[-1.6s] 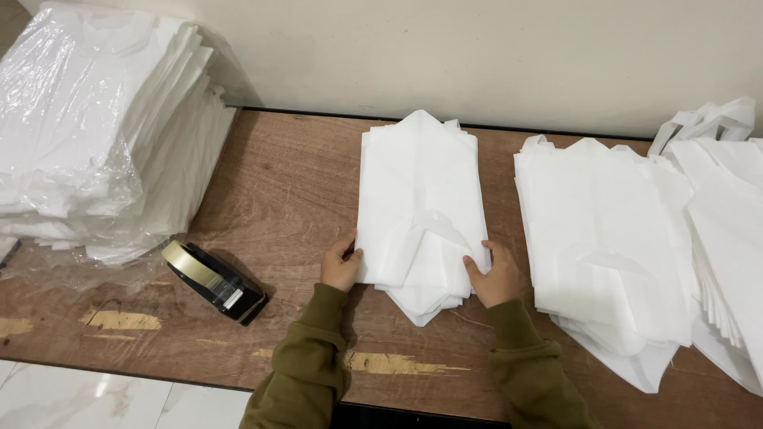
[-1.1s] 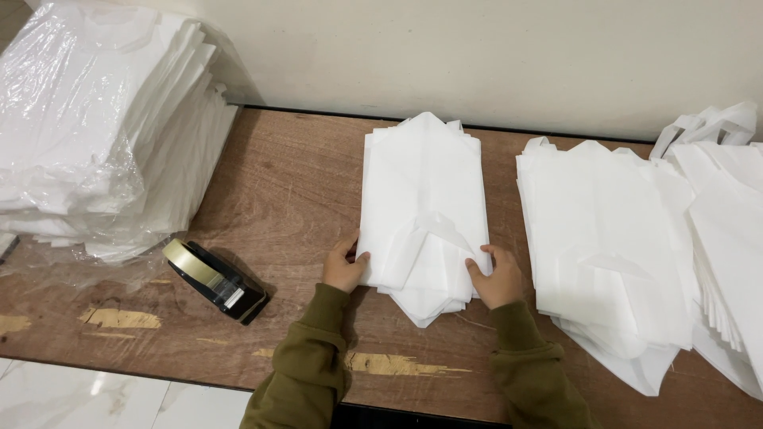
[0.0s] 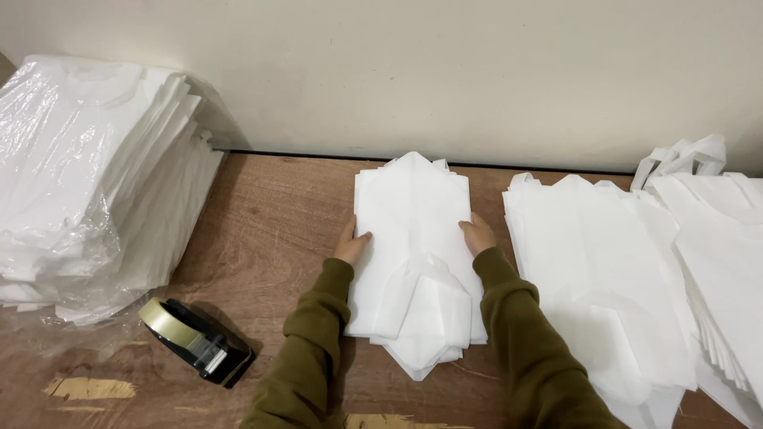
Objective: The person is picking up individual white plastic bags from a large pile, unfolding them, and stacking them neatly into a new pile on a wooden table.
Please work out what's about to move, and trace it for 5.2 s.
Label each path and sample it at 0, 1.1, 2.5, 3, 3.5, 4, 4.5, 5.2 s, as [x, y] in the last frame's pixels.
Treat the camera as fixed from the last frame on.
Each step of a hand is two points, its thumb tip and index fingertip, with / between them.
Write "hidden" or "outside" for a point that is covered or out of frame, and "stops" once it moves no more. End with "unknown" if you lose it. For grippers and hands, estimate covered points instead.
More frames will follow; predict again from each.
white bag with handles: [590, 276] [590, 276] [590, 276] [599, 265] [597, 269] [609, 266] [601, 274] [577, 236]
left hand: [371, 234]/[354, 219] [360, 282]/[347, 271] [412, 293]/[386, 262] [557, 317]/[545, 292] [551, 319]/[532, 292] [555, 320]/[553, 292] [558, 322]/[540, 295] [517, 284]/[501, 252]
right hand: [456, 222]/[471, 215] [474, 270]/[488, 267] [509, 298]/[514, 287] [676, 331]/[681, 326] [667, 332]/[685, 335] [684, 327]/[696, 328] [684, 333]/[693, 332] [674, 291]/[690, 288]

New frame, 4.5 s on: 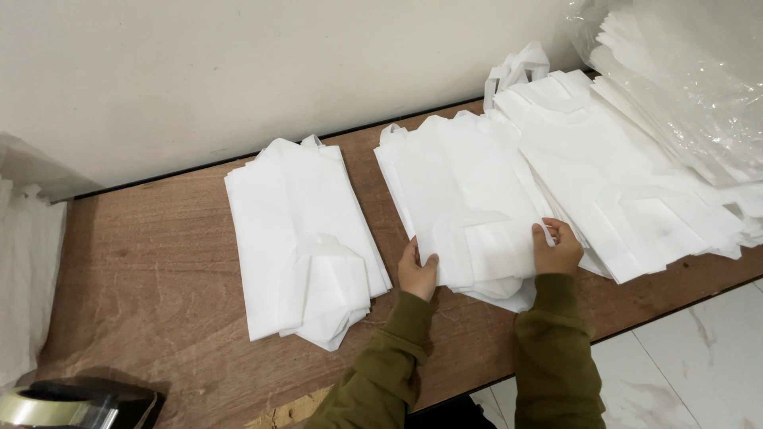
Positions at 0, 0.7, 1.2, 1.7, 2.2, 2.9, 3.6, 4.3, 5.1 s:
white bag with handles: [465, 200] [421, 174] [291, 207] [299, 229] [301, 228] [304, 228] [303, 227] [303, 226] [295, 234]
left hand: [435, 255]/[418, 237] [378, 238]/[360, 213] [249, 285]/[226, 268] [247, 293]/[236, 287] [234, 294]/[242, 293] [246, 299]/[241, 283] [248, 297]/[234, 288] [242, 293]/[224, 290] [443, 251]/[403, 240]
right hand: [538, 226]/[544, 223] [502, 197]/[511, 190] [362, 236]/[371, 227] [361, 255]/[367, 249] [360, 259]/[362, 251] [360, 261]/[364, 255] [356, 261]/[361, 243] [365, 252]/[366, 245] [535, 225]/[539, 226]

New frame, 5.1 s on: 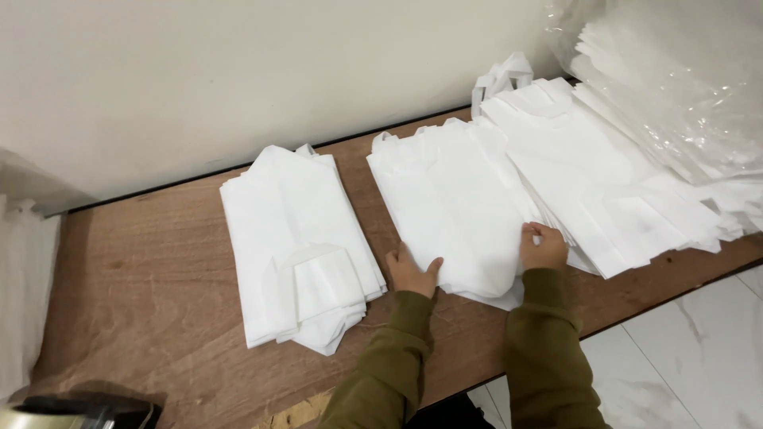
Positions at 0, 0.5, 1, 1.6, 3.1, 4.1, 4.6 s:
white bag with handles: [453, 209] [456, 210] [455, 213] [461, 213] [375, 185] [296, 222] [296, 241]
left hand: [440, 253]/[399, 244] [431, 253]/[406, 237] [432, 257]/[407, 243] [428, 258]/[409, 242] [324, 265]/[301, 240] [249, 295]/[226, 277] [251, 295]/[231, 278]
right hand: [527, 225]/[531, 227] [510, 231]/[529, 229] [519, 234]/[535, 231] [528, 237]/[540, 235] [459, 230]/[468, 214] [366, 248]/[374, 233] [356, 255]/[364, 241]

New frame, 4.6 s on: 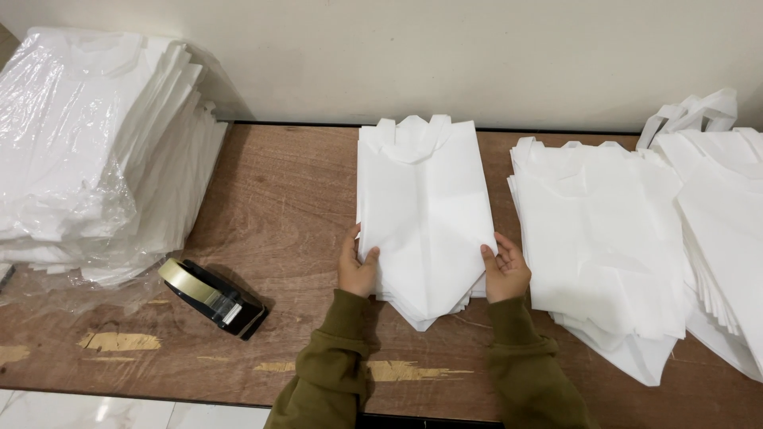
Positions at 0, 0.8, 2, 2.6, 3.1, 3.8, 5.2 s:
left hand: [375, 247]/[361, 225] [372, 256]/[358, 245] [372, 250]/[353, 241] [501, 250]/[495, 241] [550, 262]/[548, 254] [561, 273]/[531, 254] [550, 269]/[532, 247]
right hand: [484, 247]/[496, 236] [478, 251]/[490, 244] [492, 245]/[500, 243] [604, 242]/[604, 239] [708, 276]/[710, 274] [664, 281]/[673, 281] [680, 292]/[680, 284]

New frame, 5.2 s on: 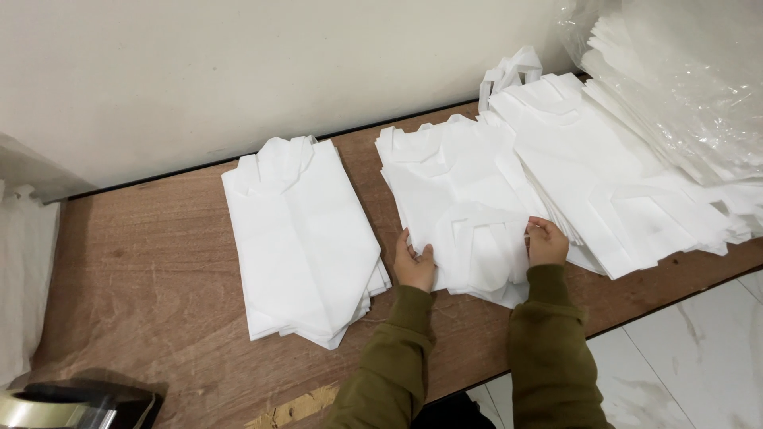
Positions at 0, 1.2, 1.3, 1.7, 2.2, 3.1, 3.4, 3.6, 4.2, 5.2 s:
white bags with handles, small bunch: [458, 200] [454, 194] [454, 187] [453, 163] [446, 140] [370, 123] [319, 135] [283, 149] [262, 205] [285, 230]
left hand: [425, 246]/[406, 231] [428, 246]/[407, 229] [427, 244]/[408, 228] [418, 236]/[399, 220] [412, 228]/[396, 213] [353, 238]/[327, 222] [307, 251]/[275, 236] [267, 261]/[233, 247] [240, 292]/[212, 276] [254, 291]/[234, 273]
right hand: [531, 228]/[529, 221] [526, 219]/[530, 216] [527, 219]/[531, 216] [529, 211]/[535, 210] [519, 206]/[528, 205] [469, 182]/[479, 181] [426, 188]/[436, 185] [390, 202]/[397, 197] [346, 248]/[352, 241] [355, 253]/[358, 246]

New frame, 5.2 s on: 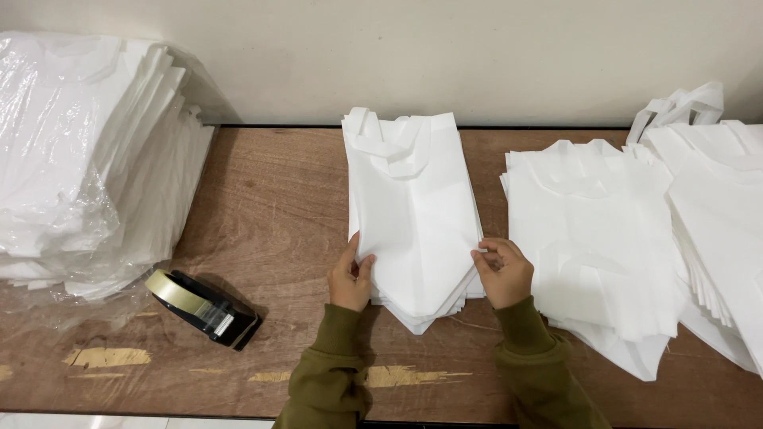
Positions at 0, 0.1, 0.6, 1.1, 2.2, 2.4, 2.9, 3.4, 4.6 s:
left hand: [371, 257]/[357, 235] [371, 257]/[355, 234] [373, 259]/[350, 239] [370, 258]/[350, 248] [538, 255]/[540, 247] [553, 266]/[536, 245] [538, 271]/[514, 251] [546, 274]/[513, 251] [551, 269]/[531, 248]
right hand: [475, 252]/[480, 247] [476, 253]/[481, 247] [479, 255]/[489, 250] [476, 257]/[487, 255] [640, 254]/[643, 255] [664, 275]/[668, 277] [643, 285]/[655, 291] [644, 290]/[655, 288] [640, 286]/[665, 297]

